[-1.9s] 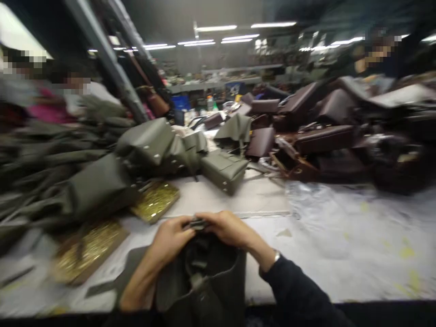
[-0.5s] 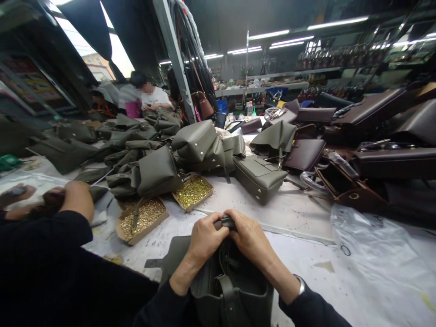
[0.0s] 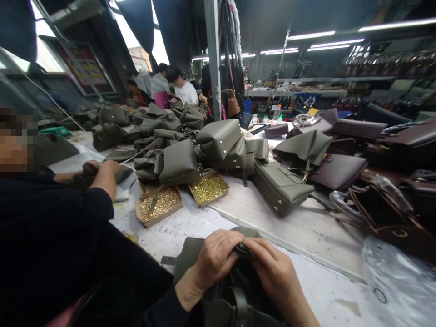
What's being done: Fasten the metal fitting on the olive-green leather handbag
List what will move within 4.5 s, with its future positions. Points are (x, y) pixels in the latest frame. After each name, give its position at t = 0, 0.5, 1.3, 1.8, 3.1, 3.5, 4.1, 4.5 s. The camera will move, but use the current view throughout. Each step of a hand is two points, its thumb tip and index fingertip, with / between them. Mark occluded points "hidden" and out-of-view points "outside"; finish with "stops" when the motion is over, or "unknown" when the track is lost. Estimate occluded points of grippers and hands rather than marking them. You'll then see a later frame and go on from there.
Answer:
olive-green leather handbag: (232, 292) (234, 289) (239, 285) (244, 282) (243, 289) stops
left hand: (239, 249)/(245, 244) (236, 255)/(243, 250) (239, 256)/(244, 250) (247, 253)/(248, 248) (243, 235)/(244, 233) (246, 235)/(245, 232) (241, 237)/(244, 232) (239, 240)/(244, 234)
right hand: (256, 256)/(243, 243) (253, 265)/(243, 256) (259, 264)/(248, 256) (257, 260)/(250, 249) (251, 236)/(243, 224) (252, 236)/(242, 224) (256, 240)/(249, 229) (253, 239)/(249, 237)

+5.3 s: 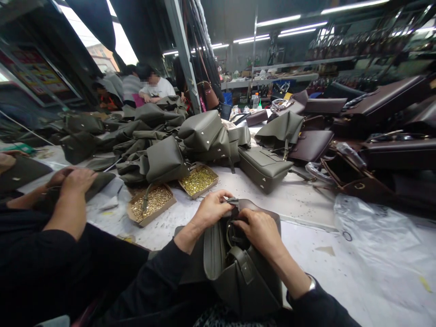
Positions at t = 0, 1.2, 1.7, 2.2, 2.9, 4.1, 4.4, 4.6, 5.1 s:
olive-green leather handbag: (237, 262) (232, 258) (233, 257) (231, 255) (236, 255) (231, 249) (228, 251) stops
left hand: (234, 207)/(234, 201) (230, 202)/(232, 198) (232, 203)/(233, 197) (233, 201)/(232, 195) (232, 199)/(231, 197) (230, 211)/(233, 213) (228, 208)/(232, 210) (228, 211)/(232, 210) (227, 211)/(231, 214)
right hand: (237, 222)/(240, 220) (239, 212)/(236, 206) (238, 211)/(239, 207) (236, 210)/(238, 209) (239, 213)/(236, 212) (238, 214)/(238, 209) (240, 215)/(230, 208) (238, 213)/(230, 206) (236, 212)/(232, 208)

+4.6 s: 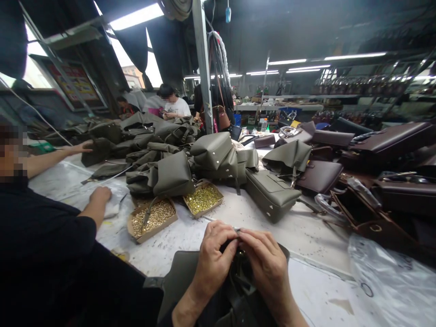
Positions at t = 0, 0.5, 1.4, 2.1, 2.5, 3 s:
olive-green leather handbag: (233, 291) (234, 292) (244, 288) (240, 297) stops
left hand: (235, 240)/(241, 240) (234, 240)/(239, 244) (239, 241)/(240, 244) (240, 242)/(241, 248) (239, 243)/(240, 251) (240, 244)/(243, 251)
right hand: (247, 244)/(239, 235) (245, 243)/(241, 238) (248, 245)/(240, 239) (251, 246)/(245, 245) (250, 248)/(241, 246) (247, 249)/(242, 252)

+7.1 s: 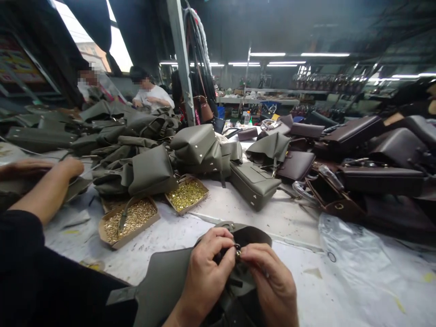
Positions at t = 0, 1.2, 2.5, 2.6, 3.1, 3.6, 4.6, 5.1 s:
small gold metal fitting: (238, 253) (240, 249) (235, 236) (235, 234) hidden hidden hidden hidden
left hand: (230, 247)/(236, 253) (233, 249)/(242, 252) (230, 237)/(236, 226) (228, 233)/(233, 224) (230, 225)/(232, 221) (226, 236)/(239, 222) (233, 224)/(235, 222) (233, 225)/(236, 222)
right hand: (248, 260)/(243, 260) (245, 255)/(244, 254) (243, 241)/(237, 242) (243, 239)/(238, 240) (243, 241)/(235, 240) (244, 238)/(238, 237) (243, 236)/(237, 234) (244, 235)/(239, 233)

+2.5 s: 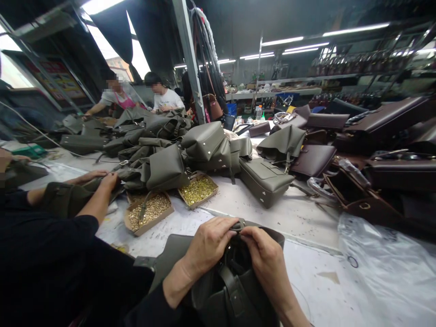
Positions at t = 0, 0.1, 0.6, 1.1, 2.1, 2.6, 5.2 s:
olive-green leather handbag: (232, 280) (232, 279) (233, 275) (233, 277) (230, 276) (230, 275) (278, 233)
left hand: (234, 231)/(240, 221) (233, 227)/(238, 218) (235, 220)/(238, 216) (231, 230)/(243, 217) (238, 219)/(240, 217) (237, 220)/(241, 217) unknown
right hand: (246, 236)/(241, 236) (247, 234)/(241, 234) (247, 236)/(239, 234) (249, 233)/(243, 232) (248, 231)/(242, 229) (249, 230)/(243, 228) (239, 219)/(241, 217)

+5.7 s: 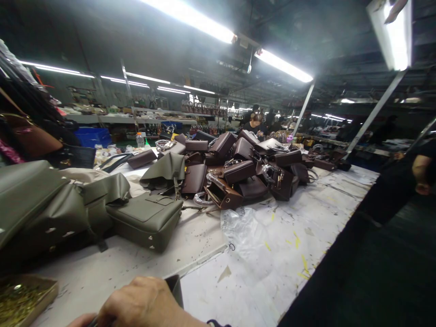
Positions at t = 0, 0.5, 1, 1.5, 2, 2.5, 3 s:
olive-green leather handbag: (170, 291) outside outside outside outside outside outside
right hand: outside/(103, 325) outside outside outside outside/(105, 320) outside outside

